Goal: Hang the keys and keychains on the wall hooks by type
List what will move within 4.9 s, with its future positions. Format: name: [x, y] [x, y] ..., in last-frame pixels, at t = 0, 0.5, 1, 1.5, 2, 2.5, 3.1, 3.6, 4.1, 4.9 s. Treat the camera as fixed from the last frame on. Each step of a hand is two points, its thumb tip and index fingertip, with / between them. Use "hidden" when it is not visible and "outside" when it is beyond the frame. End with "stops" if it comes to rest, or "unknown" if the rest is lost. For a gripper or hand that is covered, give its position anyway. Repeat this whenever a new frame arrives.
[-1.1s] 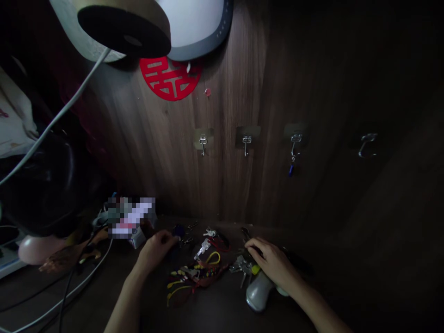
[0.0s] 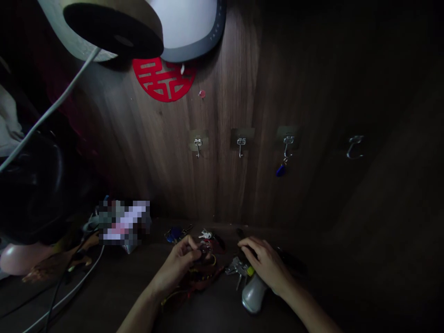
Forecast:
blue fob keychain with metal clasp: [199, 252] [216, 251] [218, 254] [220, 255] [227, 254] [269, 226] [282, 171] [276, 177] [280, 179] [280, 179]
left hand: [202, 250]/[194, 252] [211, 254]/[206, 257] [218, 270]/[220, 248] [218, 261]/[223, 261] [220, 263]/[227, 257] [226, 276]/[233, 268] unknown
right hand: [243, 247]/[237, 249] [224, 259]/[218, 243] [233, 246]/[232, 242] [237, 242]/[237, 247] [242, 234]/[242, 238] [274, 209]/[276, 208] [290, 155]/[292, 152] [288, 166]/[294, 161] [286, 198]/[289, 191] [240, 256]/[234, 260]

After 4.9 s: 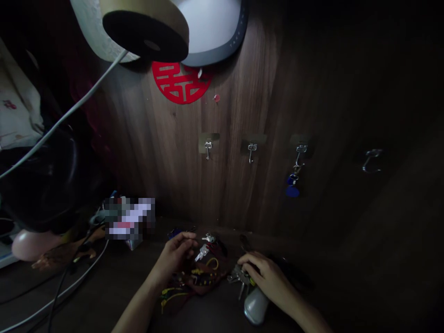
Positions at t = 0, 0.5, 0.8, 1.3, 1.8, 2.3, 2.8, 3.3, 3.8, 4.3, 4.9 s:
key with red tag and clip: hidden hidden hidden [183, 246] [200, 249] [229, 268] [231, 279] [230, 282] [229, 285] [232, 280] [230, 282]
left hand: [195, 239]/[195, 237] [184, 250]/[181, 254] [182, 253]/[182, 255] [181, 234]/[179, 241] [201, 246]/[198, 244] [231, 282]/[231, 277] [222, 262]/[229, 256] [222, 258]/[221, 261] [225, 260]/[212, 270] unknown
right hand: [244, 263]/[237, 267] [245, 265]/[238, 270] [244, 265]/[238, 270] [245, 265]/[238, 270] [235, 264]/[225, 263] [241, 261]/[228, 245] [245, 262]/[239, 268] [238, 262]/[233, 267] [226, 272]/[225, 269] [234, 258]/[228, 265] [245, 247]/[240, 247]

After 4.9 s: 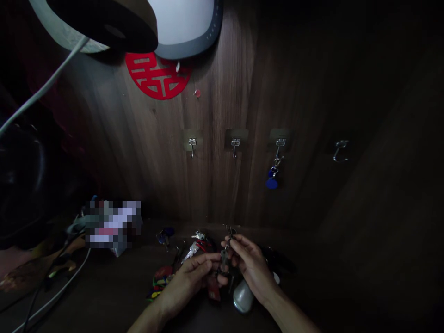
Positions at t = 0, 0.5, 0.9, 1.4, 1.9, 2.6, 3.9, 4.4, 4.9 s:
key with red tag and clip: [219, 276] [227, 266] [274, 214] [273, 189] [272, 194] [267, 197] stops
left hand: [214, 262]/[225, 257] [216, 267]/[224, 258] [217, 267]/[223, 264] [218, 271]/[224, 271] [219, 274]/[225, 274] [207, 255]/[210, 253] [150, 229]/[149, 224] [169, 240]/[176, 232] [177, 247]/[182, 244]
right hand: [231, 240]/[227, 241] [244, 230]/[241, 229] [278, 199]/[275, 199] [283, 165]/[281, 170] [282, 181]/[278, 178] [265, 223]/[262, 221] [239, 254]/[232, 257] stops

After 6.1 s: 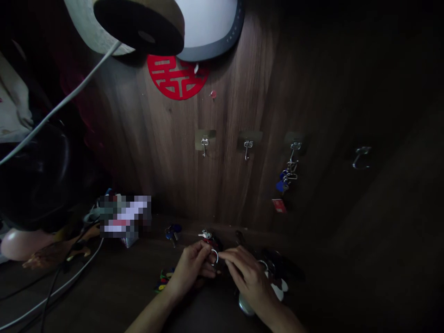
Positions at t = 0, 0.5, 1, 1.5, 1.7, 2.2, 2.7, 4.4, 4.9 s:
key ring with red tag: [212, 260] [222, 267] [229, 263] [231, 261] [230, 262] [229, 263] [227, 270] [287, 188] [287, 193]
left hand: [213, 244]/[213, 255] [221, 255]/[227, 262] [223, 264]/[228, 254] [229, 274]/[230, 254] [230, 274]/[230, 261] [224, 262]/[222, 273] [224, 256]/[225, 275] unknown
right hand: [229, 262]/[216, 255] [229, 262]/[222, 261] [234, 249]/[232, 250] [238, 246]/[238, 248] [235, 247]/[236, 249] [237, 245]/[236, 246] [239, 245]/[235, 244] [305, 161]/[304, 160] [309, 175]/[308, 173]

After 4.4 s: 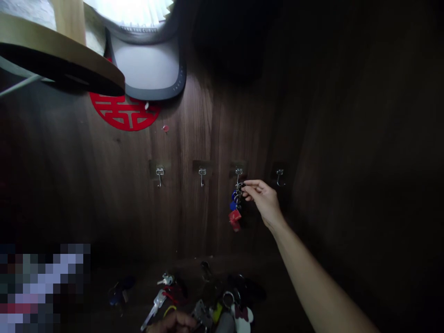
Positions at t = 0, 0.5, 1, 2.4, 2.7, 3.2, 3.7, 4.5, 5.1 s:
keys with two blue fobs: [121, 291] [121, 291] [121, 291] [126, 292] [137, 299] [139, 300] [130, 308] [168, 306] [198, 314]
right hand: [244, 186]/[245, 184] [249, 197]/[249, 195] [244, 244]/[242, 243] [228, 284]/[224, 287] [227, 284]/[223, 287] [226, 287]/[220, 290] [225, 287]/[219, 290] [219, 290]/[211, 293] [201, 307]/[197, 310]

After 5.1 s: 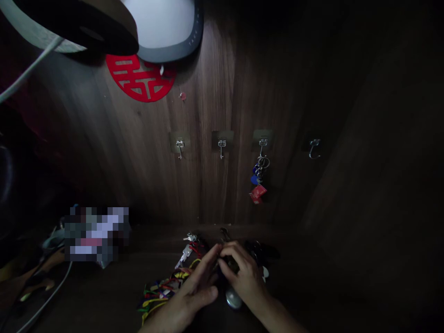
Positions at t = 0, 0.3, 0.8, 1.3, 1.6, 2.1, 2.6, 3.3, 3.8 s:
keys with two blue fobs: [220, 264] [223, 269] [222, 263] [228, 253] [252, 214] [265, 171] [261, 174] stops
left hand: [216, 287]/[217, 246] [207, 262]/[211, 248] [218, 277]/[221, 259] [220, 284]/[222, 270] [223, 291]/[226, 282] [224, 298]/[227, 284] [227, 299]/[228, 286] [227, 290]/[232, 293] [211, 263]/[211, 243]
right hand: [222, 259]/[219, 260] [224, 250]/[226, 255] [226, 248]/[225, 251] [234, 239]/[233, 242] [258, 202]/[258, 204] [271, 155]/[273, 159] [269, 168]/[269, 171] [259, 239]/[256, 239] [254, 251]/[249, 253]

